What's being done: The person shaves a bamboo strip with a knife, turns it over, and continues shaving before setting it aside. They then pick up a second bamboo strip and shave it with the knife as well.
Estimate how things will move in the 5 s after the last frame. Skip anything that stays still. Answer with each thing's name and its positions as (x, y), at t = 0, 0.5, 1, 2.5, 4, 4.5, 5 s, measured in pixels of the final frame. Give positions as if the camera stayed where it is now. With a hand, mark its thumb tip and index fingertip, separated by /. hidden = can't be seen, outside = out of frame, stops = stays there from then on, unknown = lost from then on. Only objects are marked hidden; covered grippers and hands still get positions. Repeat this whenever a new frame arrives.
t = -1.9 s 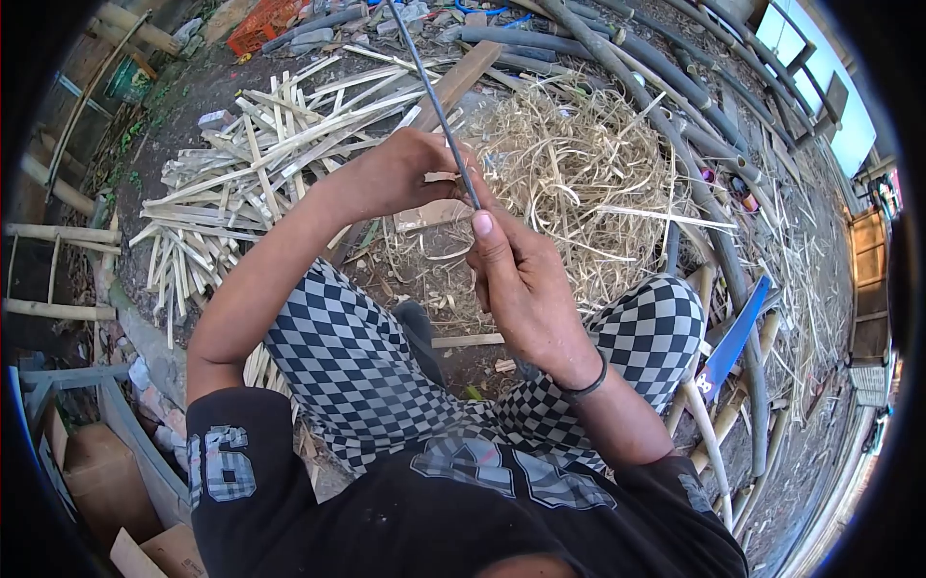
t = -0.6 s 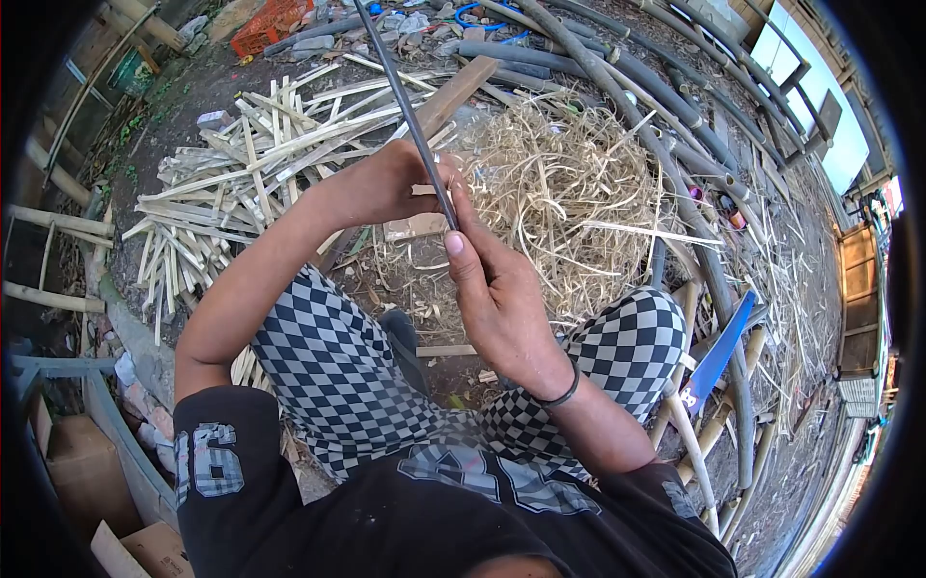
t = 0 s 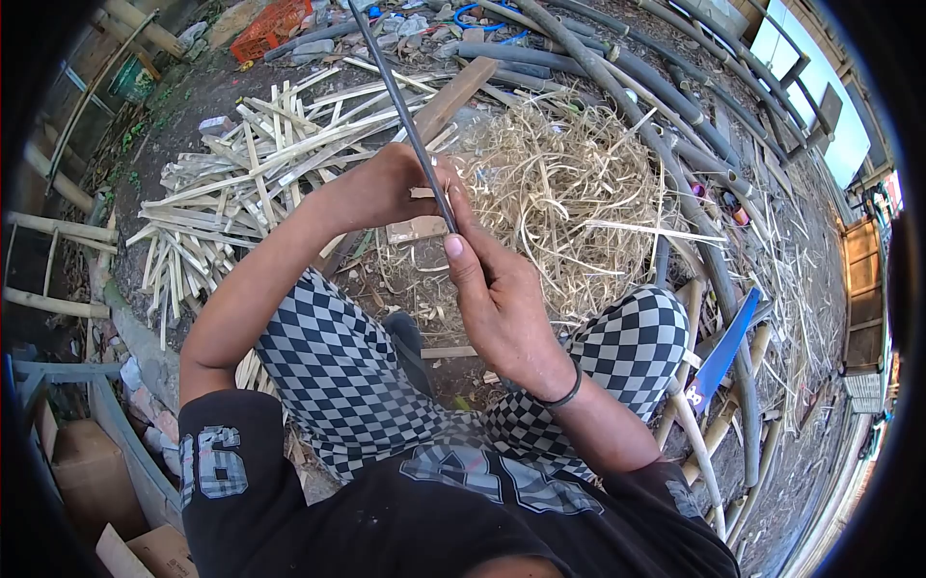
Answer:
long dark knife: (425, 159) (423, 161) (424, 162) (455, 119) (518, 131) (501, 39) (497, 44)
bamboo strip: (421, 192) (419, 193) (419, 192) (458, 150) (472, 157) (459, 124) (460, 124)
left hand: (446, 209)/(455, 193) (445, 211)/(458, 194) (444, 211)/(455, 194) (464, 162)/(462, 149) (481, 172)/(479, 136) (485, 88)/(492, 76) (477, 95)/(471, 68)
right hand: (452, 238)/(460, 196) (453, 240)/(460, 195) (453, 239)/(458, 197) (473, 148)/(469, 205) (524, 127)/(516, 171) (506, 57)/(508, 25) (503, 71)/(514, 69)

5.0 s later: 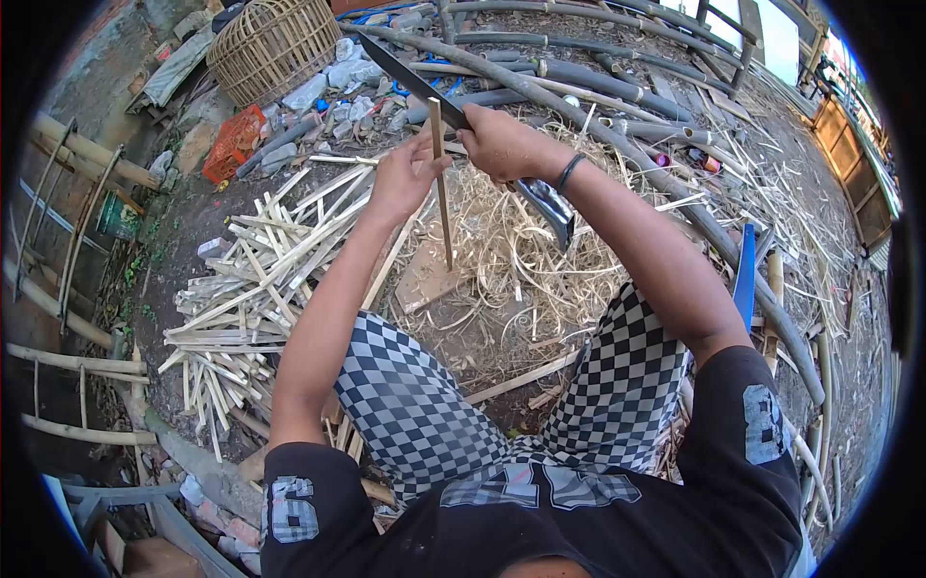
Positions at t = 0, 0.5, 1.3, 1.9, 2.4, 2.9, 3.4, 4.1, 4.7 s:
long dark knife: (449, 111) (442, 120) (420, 127) (397, 172) (386, 158) (389, 197) (382, 205) (391, 211) (395, 224)
bamboo strip: (441, 185) (442, 194) (427, 202) (414, 216) (405, 213) (396, 231) (393, 239) stops
left hand: (447, 157)/(434, 136) (443, 95)/(453, 77) (418, 101)/(433, 86) (387, 116)/(394, 92) (305, 127)/(275, 96) (367, 146)/(360, 130) (373, 129)/(370, 128) (371, 130)/(369, 129) (366, 134)/(363, 131)
right hand: (461, 131)/(468, 126) (457, 134)/(458, 124) (423, 148)/(430, 149) (421, 186)/(417, 176) (412, 178)/(413, 172) (402, 211)/(407, 203) (407, 223)/(405, 212) (404, 221)/(403, 213) (409, 234)/(410, 225)

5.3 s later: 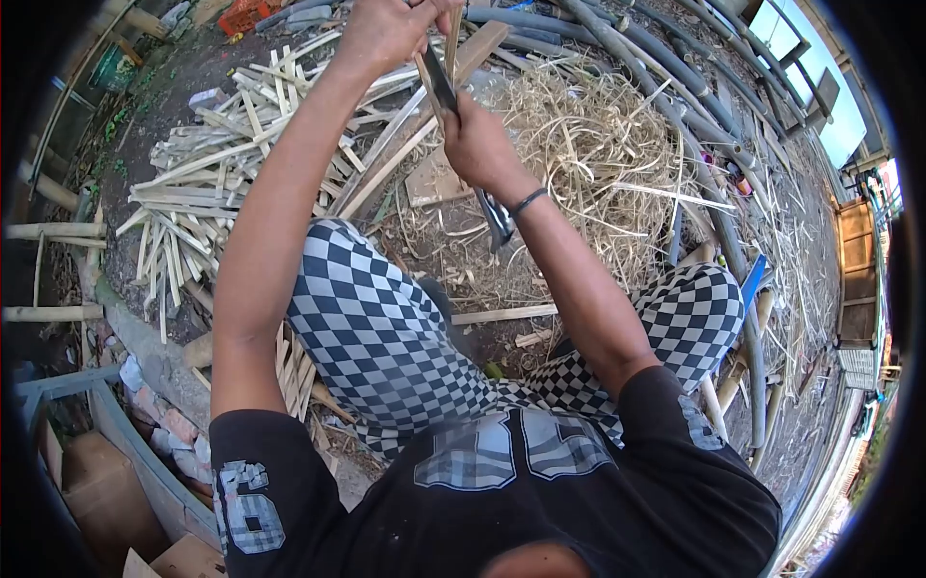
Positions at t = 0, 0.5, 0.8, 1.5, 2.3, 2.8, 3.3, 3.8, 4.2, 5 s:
long dark knife: (444, 94) (443, 104) (465, 157) (445, 121) (467, 176) (469, 187) (474, 181) (473, 174) (457, 165) (448, 122)
bamboo strip: (433, 98) (429, 105) (436, 121) (428, 115) (440, 122) (438, 125) (427, 105) (428, 101) (433, 101) (426, 98)
left hand: outside/(457, 7) outside/(452, 9) outside/(458, 10) outside/(432, 11) (436, 10)/(430, 22) (410, 7)/(399, 15) (389, 0)/outside outside (428, 1)/(426, 10) (440, 0)/(436, 10)
right hand: (445, 110)/(449, 105) (445, 136)/(452, 134) (470, 170)/(476, 168) (449, 153)/(456, 151) (467, 192)/(468, 190) (474, 207)/(479, 201) (472, 207)/(491, 202) (466, 201)/(485, 208) (455, 197)/(474, 197) (447, 164)/(464, 170)

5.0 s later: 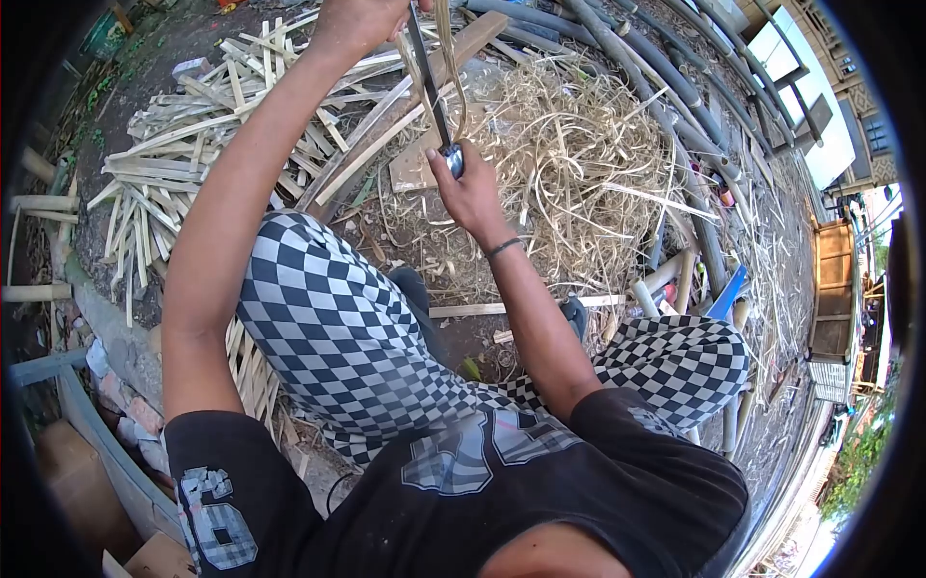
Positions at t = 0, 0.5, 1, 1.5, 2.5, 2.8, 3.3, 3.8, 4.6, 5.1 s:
long dark knife: (435, 104) (457, 170) (493, 130) (558, 146) (647, 8) outside outside outside outside outside
bamboo strip: (414, 75) (417, 91) (422, 89) (429, 63) (463, 72) (483, 80) (551, 85) (559, 84) (560, 81) (564, 72)
left hand: outside outside outside outside (473, 8)/outside (514, 14)/outside (583, 36)/(590, 14) (590, 31)/(601, 17) (590, 23)/(602, 9) (582, 25)/(595, 9)
right hand: (430, 151)/(449, 159) (449, 201)/(463, 215) (484, 165)/(484, 177) (553, 147)/(540, 163) (627, 31)/(606, 30) outside (657, 34)/(632, 27) (668, 36)/(643, 25) (671, 27)/(650, 4) (679, 31)/(667, 8)

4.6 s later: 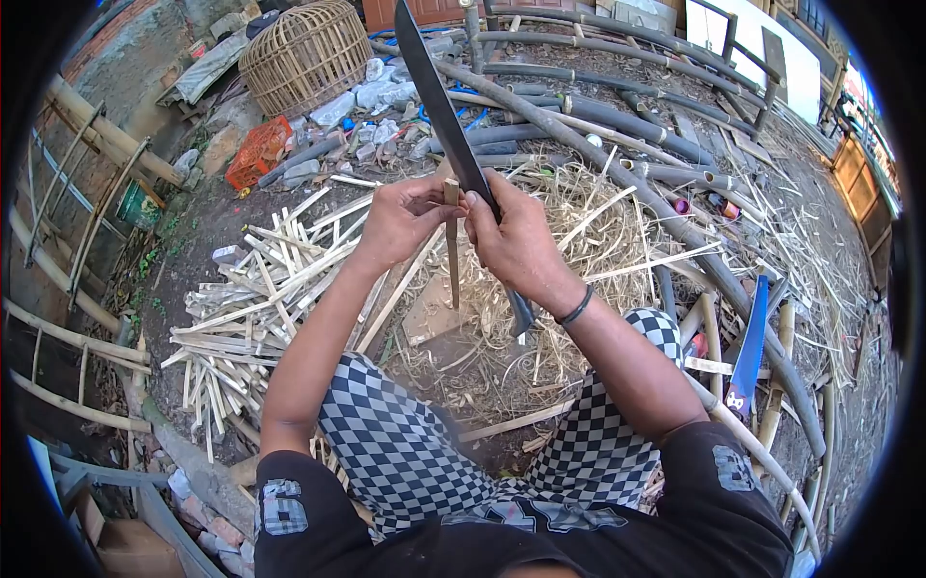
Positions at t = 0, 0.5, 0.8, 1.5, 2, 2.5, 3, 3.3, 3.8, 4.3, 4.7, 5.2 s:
long dark knife: (460, 152) (450, 156) (447, 156) (454, 153) (455, 154) (453, 152) (451, 152) (451, 152) (447, 153) (446, 152) (444, 156) (442, 176)
left hand: (454, 207)/(458, 194) (450, 212)/(454, 197) (451, 210)/(452, 198) (454, 207)/(457, 197) (456, 208)/(453, 201) (453, 206)/(454, 194) (454, 205)/(456, 193) (452, 207)/(455, 193) (449, 207)/(450, 195) (452, 205)/(450, 195) (453, 203)/(449, 185) (424, 177)/(427, 165)
right hand: (474, 196)/(467, 184) (470, 202)/(467, 188) (468, 205)/(465, 189) (472, 197)/(469, 181) (474, 199)/(473, 178) (473, 197)/(471, 176) (471, 197)/(472, 176) (471, 202)/(475, 171) (465, 203)/(472, 170) (464, 203)/(474, 183) (469, 202)/(469, 181) (459, 210)/(460, 202)

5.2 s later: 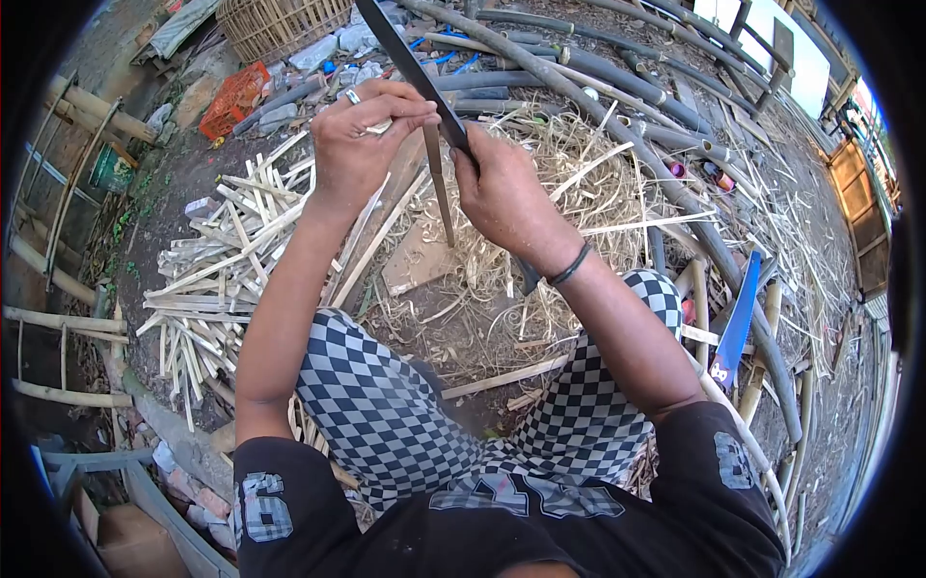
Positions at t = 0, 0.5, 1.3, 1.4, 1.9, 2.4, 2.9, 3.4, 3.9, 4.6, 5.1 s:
long dark knife: (444, 116) (434, 163) (422, 178) (416, 162) (419, 179) (409, 190) (431, 224) (459, 251) (424, 204) (452, 246) (462, 258)
bamboo strip: (438, 181) (425, 189) (411, 189) (415, 196) (405, 193) (395, 200) (391, 211) (392, 213) (387, 207) (400, 214) (398, 211)
left hand: (424, 115)/(429, 102) (397, 116)/(399, 107) (371, 125)/(375, 120) (377, 129)/(378, 124) (367, 135)/(371, 127) (362, 137)/(357, 132) (360, 145)/(345, 152) (366, 146)/(351, 150) (359, 139)/(347, 146) (356, 137)/(348, 144) (354, 141)/(341, 146)
right hand: (462, 153)/(463, 144) (445, 179)/(449, 177) (430, 187)/(435, 186) (425, 181)/(430, 183) (428, 208)/(434, 206) (417, 208)/(424, 202) (440, 243)/(444, 236) (469, 266)/(475, 263) (433, 235)/(438, 231) (460, 260)/(465, 259) (466, 275)/(472, 273)

